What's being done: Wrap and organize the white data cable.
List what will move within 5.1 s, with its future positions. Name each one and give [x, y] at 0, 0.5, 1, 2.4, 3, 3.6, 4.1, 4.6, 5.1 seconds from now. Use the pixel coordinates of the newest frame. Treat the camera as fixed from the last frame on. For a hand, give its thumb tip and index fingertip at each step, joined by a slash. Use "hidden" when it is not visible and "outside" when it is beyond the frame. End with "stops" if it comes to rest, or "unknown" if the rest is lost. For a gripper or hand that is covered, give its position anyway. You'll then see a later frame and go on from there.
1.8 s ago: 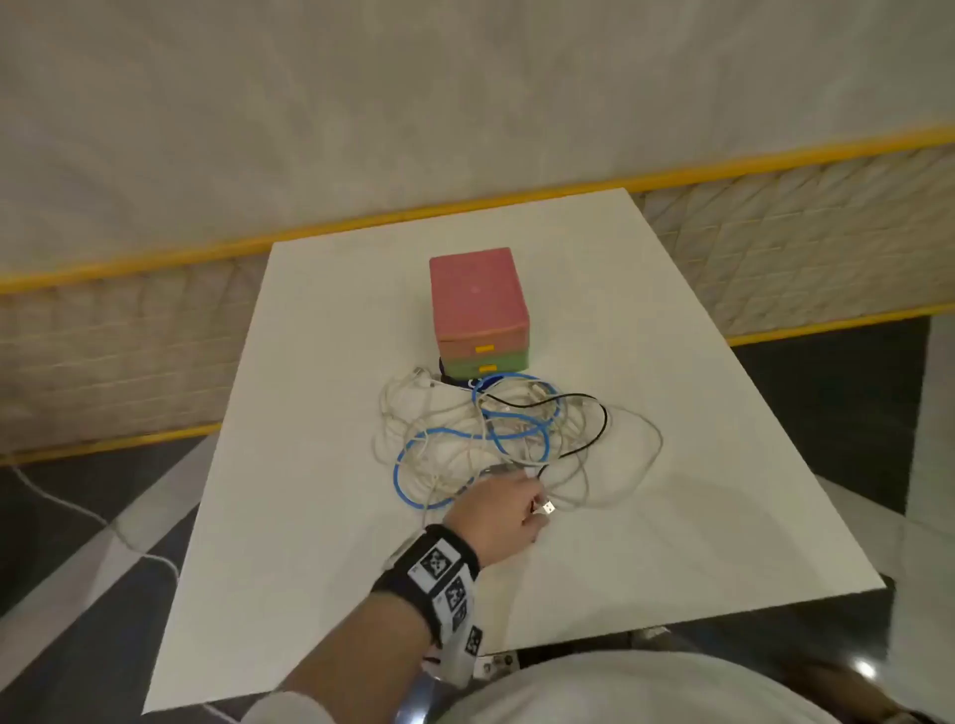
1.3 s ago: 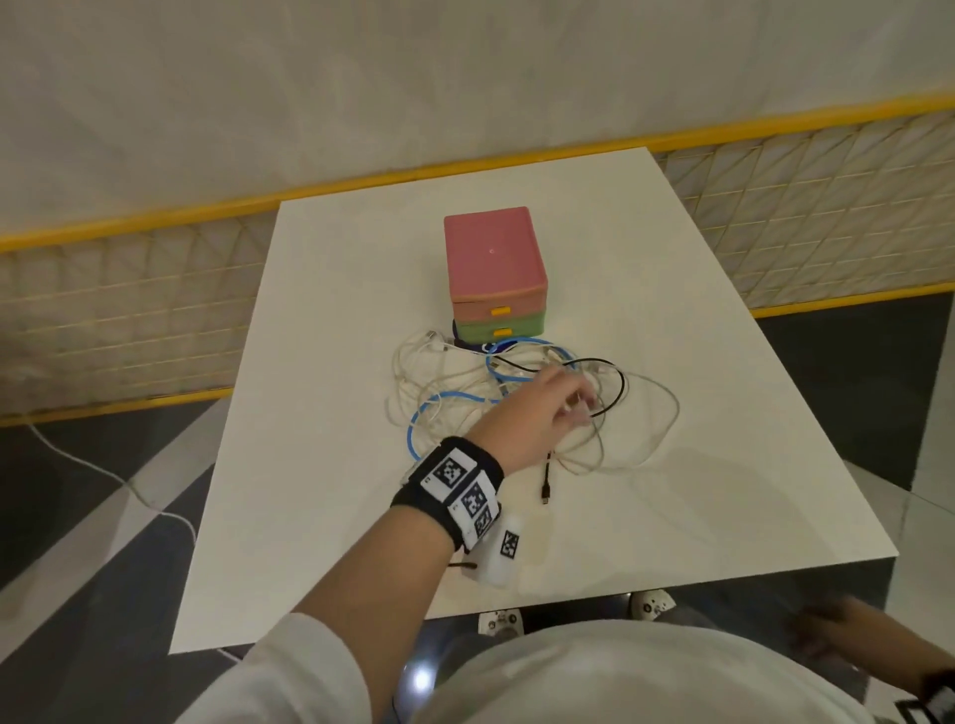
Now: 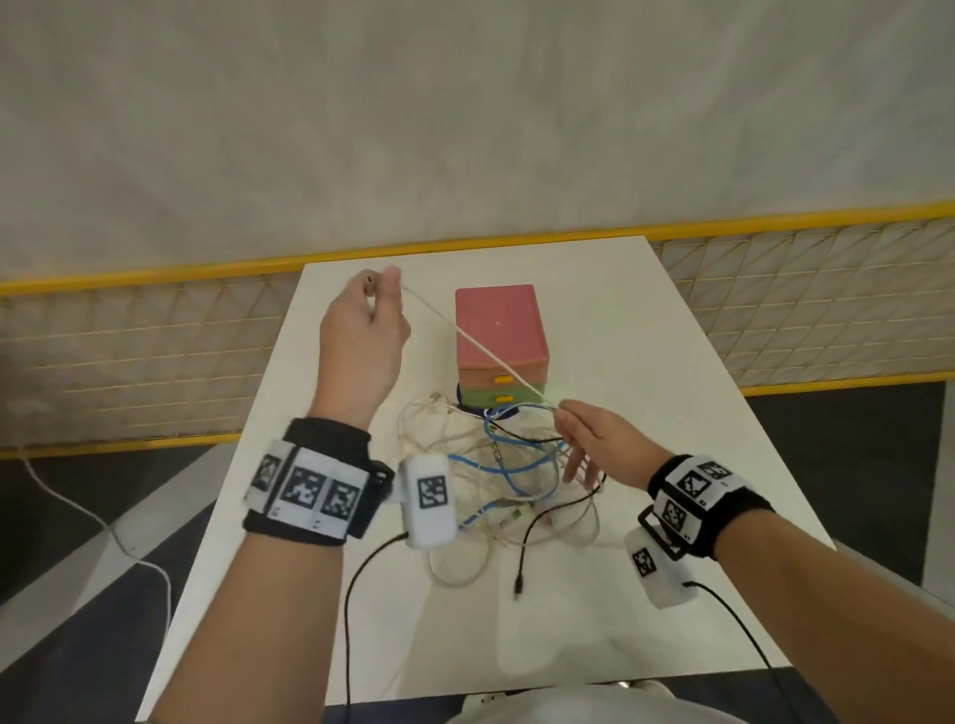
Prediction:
black data cable: [560, 505] [560, 505] [560, 505] [560, 505] [560, 505] [560, 459] [566, 462] [499, 446] [479, 437]
white data cable: [475, 343] [530, 393] [525, 406] [527, 414] [494, 393] [321, 460] [322, 471] [319, 468] [282, 436]
left hand: [392, 266]/[403, 297] [523, 372]/[508, 390] [533, 401]/[519, 410] [540, 415]/[519, 430] [489, 374]/[482, 385] [462, 420]/[459, 428] [447, 406]/[469, 426] [496, 387]/[496, 393] [407, 290]/[387, 360]
right hand: [555, 409]/[563, 437] [547, 409]/[552, 431] [540, 399]/[518, 398] [542, 421]/[537, 441] [552, 441]/[535, 416] [510, 579]/[491, 580] [495, 538]/[488, 540] [502, 423]/[494, 426] [529, 437]/[526, 461]

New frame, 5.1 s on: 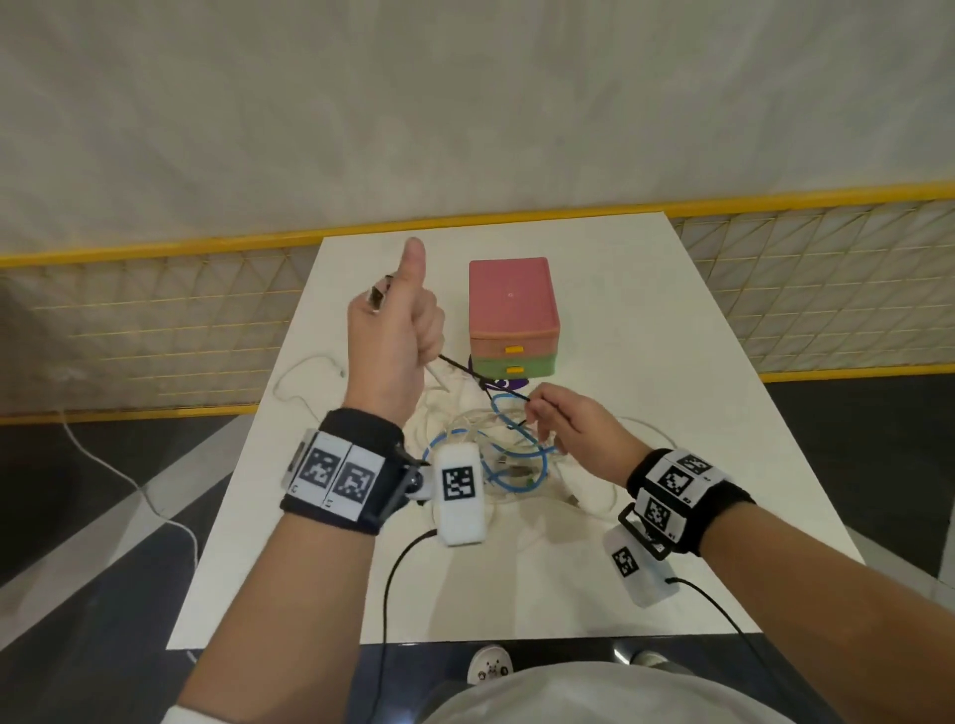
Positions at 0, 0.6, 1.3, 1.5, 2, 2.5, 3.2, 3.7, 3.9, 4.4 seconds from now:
black data cable: [480, 378] [500, 343] [431, 304] [417, 364] [420, 365] [400, 360] [396, 378] [385, 394] [384, 393] [383, 404]
white data cable: [298, 381] [308, 396] [308, 394] [313, 405] [314, 405] [315, 405] [311, 397] stops
white data cable: hidden hidden hidden hidden hidden hidden [559, 403] [553, 402] [545, 396] [515, 371]
left hand: [418, 245]/[397, 312] [465, 308]/[461, 322] [485, 317]/[484, 293] [533, 373]/[506, 387] [501, 354]/[494, 383] [475, 337]/[473, 364] [480, 335]/[489, 328] [549, 403]/[543, 404] [546, 408]/[539, 410] [516, 334]/[518, 348]
right hand: [536, 400]/[532, 423] [540, 372]/[538, 394] [547, 378]/[549, 399] [535, 387]/[526, 394] [537, 402]/[531, 378] [549, 376]/[541, 390] [557, 423]/[538, 389] [561, 406]/[554, 390] [553, 408]/[548, 385] [532, 392]/[531, 368]

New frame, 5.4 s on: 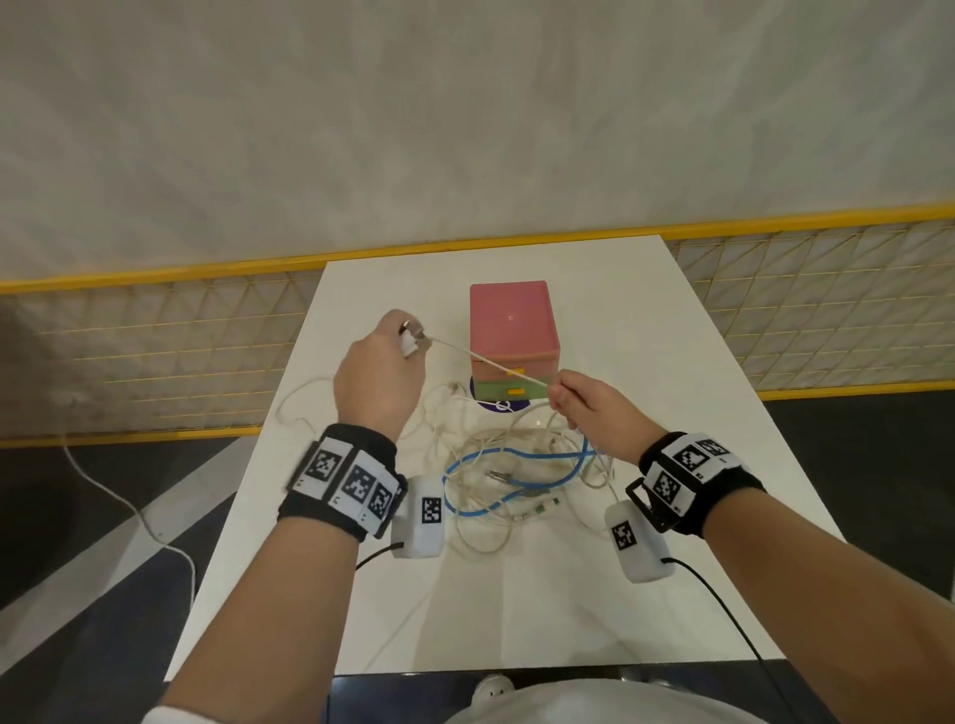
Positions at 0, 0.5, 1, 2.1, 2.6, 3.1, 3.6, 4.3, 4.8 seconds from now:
black data cable: [369, 422] [360, 419] [355, 433] hidden [335, 426] [336, 420] [335, 420] [348, 436] [343, 438]
white data cable: [291, 400] [297, 416] [299, 424] [283, 403] [289, 417] stops
white data cable: [486, 361] [513, 363] [522, 372] [481, 358] [498, 369] [507, 363] [347, 316] [379, 331] [383, 331]
white data cable: hidden hidden hidden hidden hidden hidden hidden [537, 360] [508, 376]
left hand: [425, 330]/[417, 324] [494, 321]/[481, 335] [504, 341]/[489, 356] [402, 324]/[397, 318] [451, 349]/[442, 355] [459, 333]/[455, 334] [442, 340]/[429, 304] [494, 346]/[488, 353] [495, 308]/[516, 322]
right hand: [552, 386]/[554, 409] [544, 392]/[551, 412] [546, 404]/[540, 412] [548, 399]/[547, 421] [543, 399]/[541, 419] [551, 402]/[550, 421] [551, 425]/[537, 404] [550, 379]/[553, 374] [514, 409]/[512, 414]

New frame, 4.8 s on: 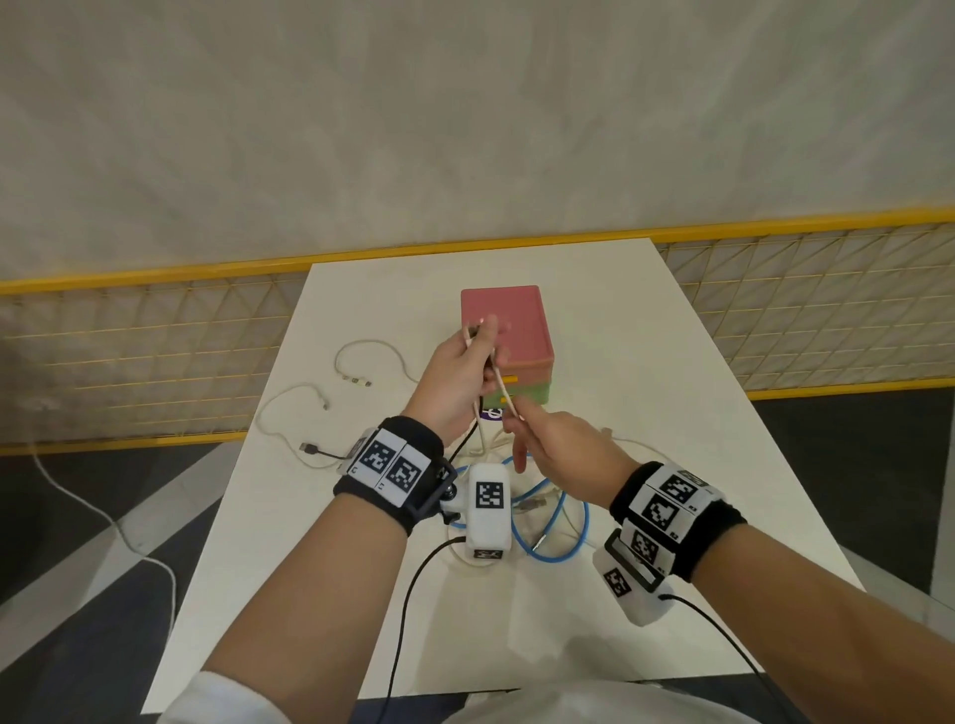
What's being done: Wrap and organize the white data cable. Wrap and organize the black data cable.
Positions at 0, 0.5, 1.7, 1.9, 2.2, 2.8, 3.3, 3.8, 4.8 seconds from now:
black data cable: [331, 455] hidden [308, 455] [346, 459] [297, 445] [311, 450] [319, 455] [298, 443] [304, 445]
white data cable: [275, 431] [267, 414] [265, 422] [267, 434] [263, 420] [262, 424] [260, 425] [264, 419] [255, 397]
white data cable: [373, 342] [341, 361] [345, 357] [376, 349] [365, 353] [345, 360] [365, 350] [360, 347] [351, 342]
white data cable: [503, 388] [486, 392] [510, 340] [485, 320] [493, 363] [501, 372] [513, 385] [440, 388] [401, 340]
left hand: [489, 318]/[511, 332] [474, 289]/[463, 289] [446, 310]/[443, 294] [539, 371]/[533, 307] [443, 307]/[420, 343] [451, 334]/[430, 351] [484, 353]/[473, 368] [420, 307]/[407, 299] [406, 367]/[399, 401]
right hand: [509, 423]/[508, 427] [551, 427]/[566, 447] [550, 391]/[554, 418] [531, 387]/[516, 403] [547, 398]/[552, 425] [543, 404]/[549, 428] [541, 422]/[546, 443] [570, 425]/[557, 402] [461, 441]/[456, 432]

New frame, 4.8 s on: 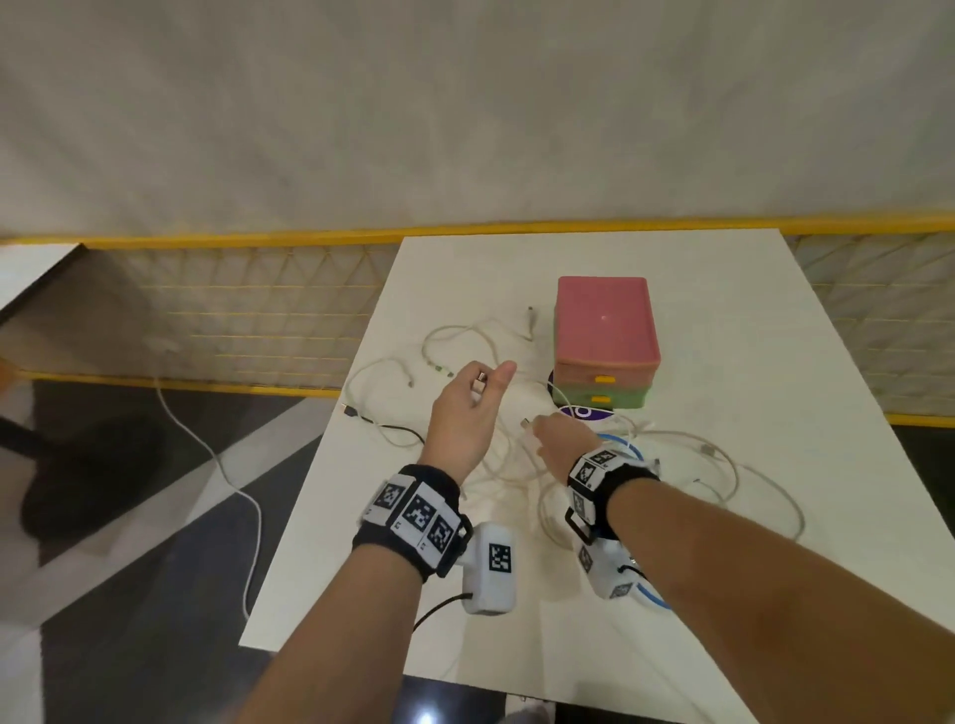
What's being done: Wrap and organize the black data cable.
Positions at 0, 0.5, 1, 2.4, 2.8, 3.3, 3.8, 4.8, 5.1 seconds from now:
black data cable: [400, 428] [399, 428] [477, 415] [363, 439] [361, 441] [379, 451] [384, 452] [400, 450] [378, 449]
white data cable: [454, 328] [458, 327] hidden hidden hidden hidden hidden [493, 357] [497, 358]
white data cable: [504, 331] [508, 329] [514, 356] hidden hidden hidden hidden hidden hidden
white data cable: [530, 433] [531, 383] [537, 392] [576, 369] [575, 345] [593, 345] [599, 357] [604, 408] [506, 357]
left hand: [508, 361]/[496, 394] [519, 357]/[503, 363] [457, 281]/[462, 321] [525, 310]/[508, 264] [498, 278]/[488, 308] [550, 291]/[533, 321] [576, 323]/[555, 344] [601, 400]/[583, 409] [551, 344]/[509, 284]
right hand: [547, 437]/[541, 426] [531, 395]/[528, 401] [592, 428]/[587, 452] [618, 378]/[615, 404] [631, 386]/[629, 413] [631, 381]/[631, 410] [630, 386]/[625, 413] [619, 414]/[603, 422] [632, 369]/[594, 318]

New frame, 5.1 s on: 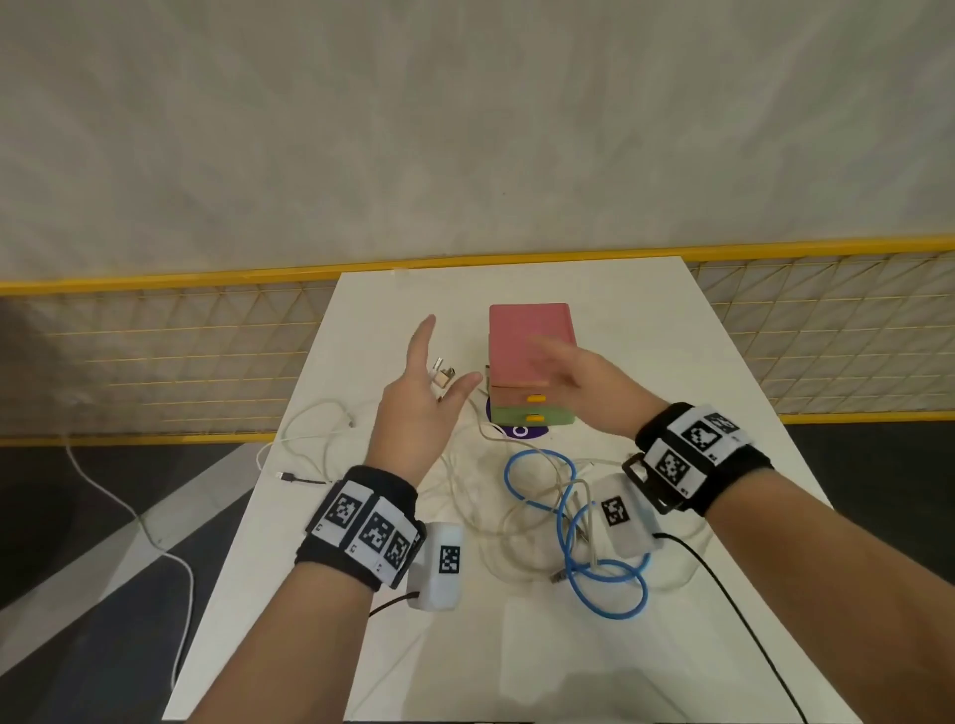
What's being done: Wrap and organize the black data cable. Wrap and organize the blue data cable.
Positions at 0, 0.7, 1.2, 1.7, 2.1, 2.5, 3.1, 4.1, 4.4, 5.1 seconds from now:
black data cable: [310, 481] [364, 481] [366, 485] [361, 489] [373, 512] [459, 442] [429, 479] [334, 513] [337, 512] [343, 509]
blue data cable: [571, 530] [573, 529] [595, 476] [611, 510] [600, 534] [553, 462] [563, 416] [557, 417] [530, 412] [456, 419]
white data cable: [294, 421] [309, 424] [303, 431] [300, 433] [305, 457] [312, 464] [310, 460] stops
white data cable: [433, 381] [430, 355] [432, 359] [434, 361] [428, 363] hidden hidden [427, 363] stops
left hand: [476, 367]/[434, 313] [523, 430]/[509, 447] [524, 433]/[515, 449] [531, 423]/[531, 433] [547, 376]/[554, 395] [437, 319]/[436, 350] [452, 340]/[444, 346] [548, 398]/[534, 403] [441, 333]/[387, 291] [562, 407]/[555, 407]
right hand: [553, 385]/[515, 341] [604, 568]/[602, 555] [651, 478]/[635, 466] [646, 459]/[626, 443] [554, 419]/[551, 410] [581, 459]/[587, 485] [597, 418]/[599, 447] [571, 407]/[551, 415] [597, 422]/[595, 446] [563, 422]/[552, 433]

